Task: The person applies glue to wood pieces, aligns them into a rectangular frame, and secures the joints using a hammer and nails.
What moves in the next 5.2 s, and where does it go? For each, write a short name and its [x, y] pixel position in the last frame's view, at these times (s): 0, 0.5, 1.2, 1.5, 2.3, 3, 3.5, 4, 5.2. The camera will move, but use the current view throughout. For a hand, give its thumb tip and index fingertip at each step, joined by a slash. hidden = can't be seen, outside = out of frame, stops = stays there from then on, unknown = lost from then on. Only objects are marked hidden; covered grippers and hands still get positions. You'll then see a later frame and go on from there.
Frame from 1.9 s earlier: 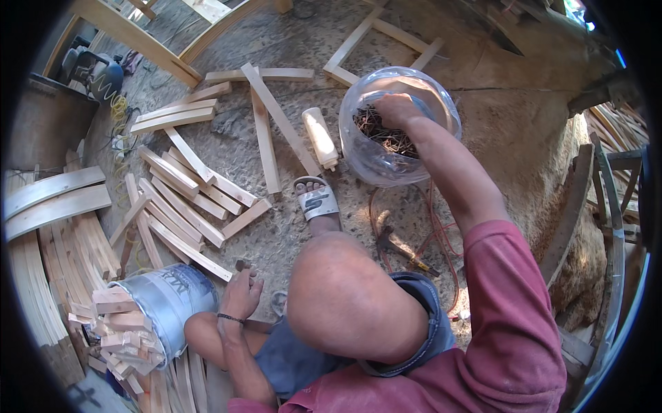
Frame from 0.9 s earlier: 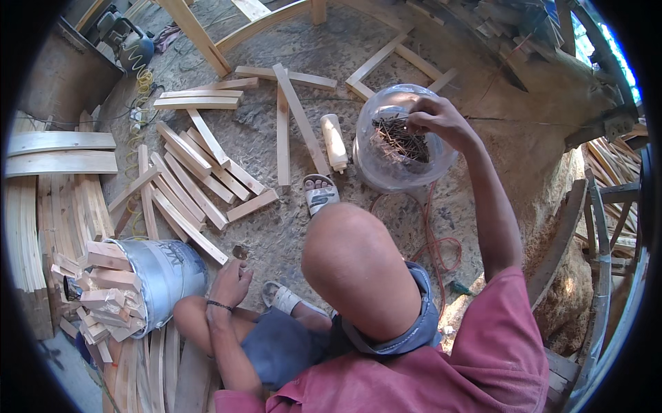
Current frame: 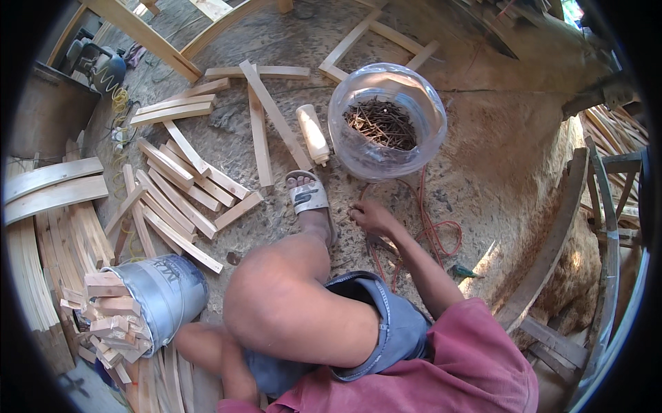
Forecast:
short wooden block: [237, 211] [237, 211] [237, 211] [237, 211] [234, 213] [225, 226] [211, 265] [207, 249] [209, 254]
white plastic glue bottle: [312, 134] [312, 134] [312, 134] [312, 134] [312, 134] [312, 134] [308, 131] [294, 111] [145, 89]
left hand: [257, 306]/[252, 302] [294, 321]/[291, 318] [303, 299]/[300, 296] [278, 273]/[278, 270] [256, 217]/[246, 197] [213, 212]/[217, 197] [175, 237]/[198, 224] [212, 228]/[204, 214] [210, 236]/[203, 207]
right hand: [352, 211]/[352, 214] [351, 217]/[352, 214] [341, 212]/[342, 207] [364, 220]/[366, 215] [386, 228]/[391, 226] [293, 161]/[302, 150] [306, 138]/[319, 120] [284, 118]/[294, 110] [118, 101]/[148, 66]

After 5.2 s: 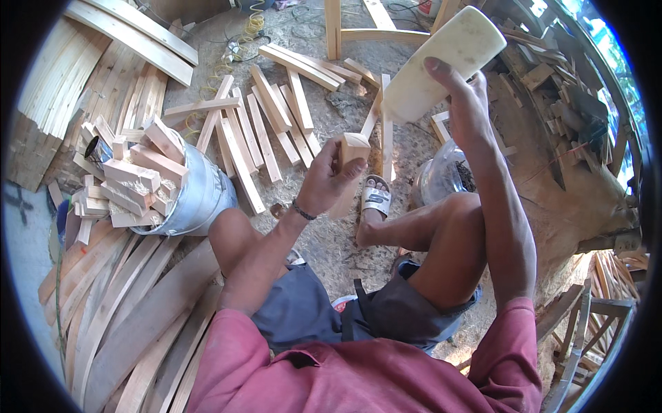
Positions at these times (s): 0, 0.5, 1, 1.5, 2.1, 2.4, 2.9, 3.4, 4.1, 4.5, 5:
short wooden block: [350, 173] [354, 174] [355, 173] [358, 174] [357, 174] [352, 172] [343, 170] [375, 155] [391, 179] [466, 152] [556, 123]
long wooden piece: [387, 131] [387, 131] [387, 131] [387, 131] [387, 131] [387, 131] [387, 131] [387, 131] [383, 126] [367, 57] [267, 126]
white plastic glue bottle: [443, 65] [402, 76] [406, 72] [408, 73] [408, 74] [413, 73] [408, 165] [404, 172] stops
left hand: [362, 163]/[356, 144] [369, 173]/[358, 146] [368, 172]/[361, 148] [370, 173]/[365, 150] [369, 172]/[364, 148] [365, 169]/[358, 146] [354, 174]/[344, 155] [385, 156]/[376, 143] [383, 160]/[392, 161] [377, 53]/[376, 45] [214, 41]/[272, 63]
right hand: [438, 56]/[430, 50] [385, 76]/[384, 62] [392, 65]/[385, 55] [394, 66]/[388, 55] [390, 67]/[387, 54] [394, 73]/[396, 62] [402, 149]/[410, 144] [377, 169]/[377, 152] [394, 199]/[399, 177] [462, 172]/[472, 151] [588, 107]/[550, 70]

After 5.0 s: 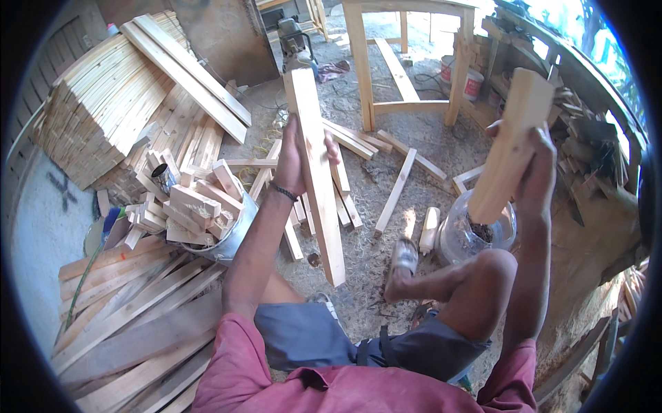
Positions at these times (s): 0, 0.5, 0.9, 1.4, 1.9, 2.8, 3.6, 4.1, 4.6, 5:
short wooden block: [509, 148] [454, 185] [465, 188] [449, 192] [430, 209] [424, 208] [414, 215] [405, 222] [403, 229] [402, 230]
long wooden piece: [318, 176] [340, 217] [337, 227] [344, 212] [348, 213] [343, 205] [342, 226] [359, 214] [361, 224] [358, 226]
left hand: [285, 112]/[323, 132] [319, 162]/[332, 170] [308, 176]/[320, 183] [325, 185]/[342, 186] [337, 199]/[344, 192] [326, 194]/[319, 175] [290, 186]/[320, 191] [342, 205]/[347, 195] [369, 227]/[368, 213] [371, 230]/[367, 217]
right hand: [538, 125]/[510, 110] [462, 163]/[444, 174] [478, 164]/[454, 172] [458, 166]/[440, 175] [432, 180]/[422, 187] [422, 184]/[416, 184] [405, 194]/[407, 188] [393, 211]/[395, 192] [384, 231]/[386, 209] [383, 235]/[385, 213]

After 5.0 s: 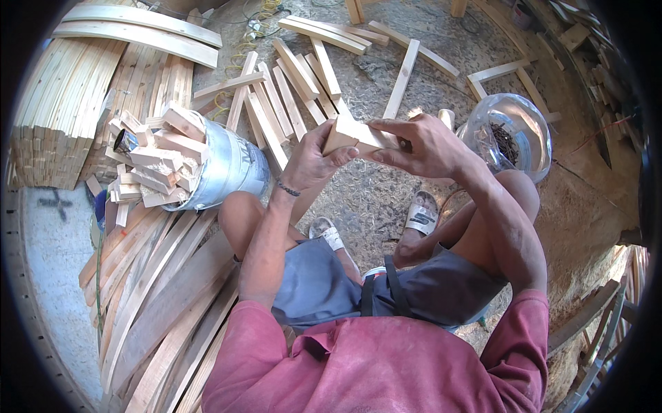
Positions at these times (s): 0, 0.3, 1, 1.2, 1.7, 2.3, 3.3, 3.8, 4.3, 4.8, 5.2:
short wooden block: [401, 152] [402, 153] [405, 156] [404, 156] [405, 158] [405, 160] [406, 167] stops
left hand: [356, 155]/[352, 133] [358, 155]/[353, 132] [359, 157]/[352, 142] [359, 158]/[355, 137] [361, 163]/[356, 141] [361, 164]/[353, 146] [360, 167]/[356, 151] [363, 165]/[359, 147] [366, 165]/[358, 144] [364, 170]/[361, 149] [364, 170]/[354, 147]
right hand: [375, 160]/[375, 127] [375, 159]/[375, 126] [378, 159]/[378, 129] [378, 161]/[377, 130] [379, 162]/[379, 133] [377, 163]/[385, 146] [379, 165]/[389, 153] [380, 163]/[390, 152] [381, 162]/[386, 147] stops

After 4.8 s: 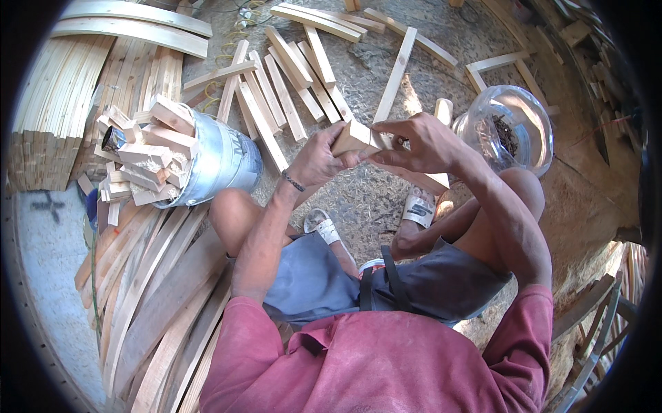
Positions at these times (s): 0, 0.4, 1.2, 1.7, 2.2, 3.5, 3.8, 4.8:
short wooden block: [407, 161] [405, 159] [395, 162] [394, 163] [390, 168] [389, 174] [391, 165] [411, 161]
long wooden piece: [322, 171] [318, 169] [317, 171] [320, 171] [320, 170] [332, 171] [337, 167] [330, 174]
left hand: [364, 164]/[358, 140] [364, 164]/[351, 138] [364, 166]/[349, 138] [373, 169]/[353, 136] [368, 164]/[351, 139] [368, 163]/[363, 141] [363, 148]/[355, 128] [379, 169]/[365, 138]

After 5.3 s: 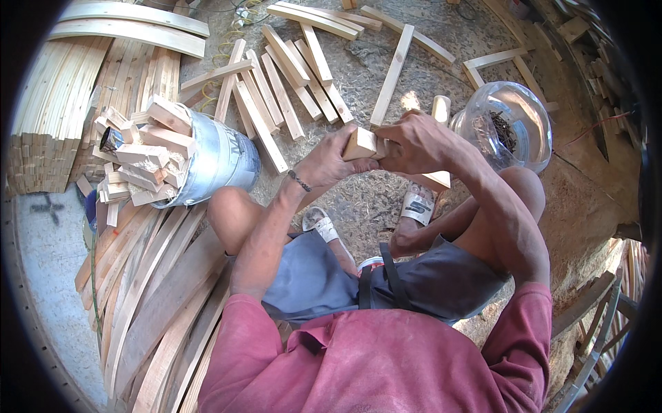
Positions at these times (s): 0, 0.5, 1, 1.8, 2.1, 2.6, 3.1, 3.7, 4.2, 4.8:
short wooden block: [410, 161] [411, 165] [412, 170] [410, 171] [408, 172] [403, 171] [399, 154] [401, 155] [404, 163] [404, 177]
left hand: [381, 169]/[367, 140] [383, 172]/[373, 145] [386, 176]/[374, 147] [387, 173]/[376, 144] [386, 174]/[376, 146] [383, 169]/[374, 146] [368, 153]/[356, 130] [369, 160]/[353, 128] [372, 169]/[362, 137] [383, 179]/[368, 150]
right hand: [382, 161]/[393, 147] [382, 166]/[397, 150] [388, 171]/[404, 154] [390, 168]/[400, 152] [388, 172]/[401, 153] [385, 166]/[397, 149] [385, 155]/[390, 140] [386, 160]/[390, 144] [388, 167]/[390, 152] [387, 178]/[399, 165]

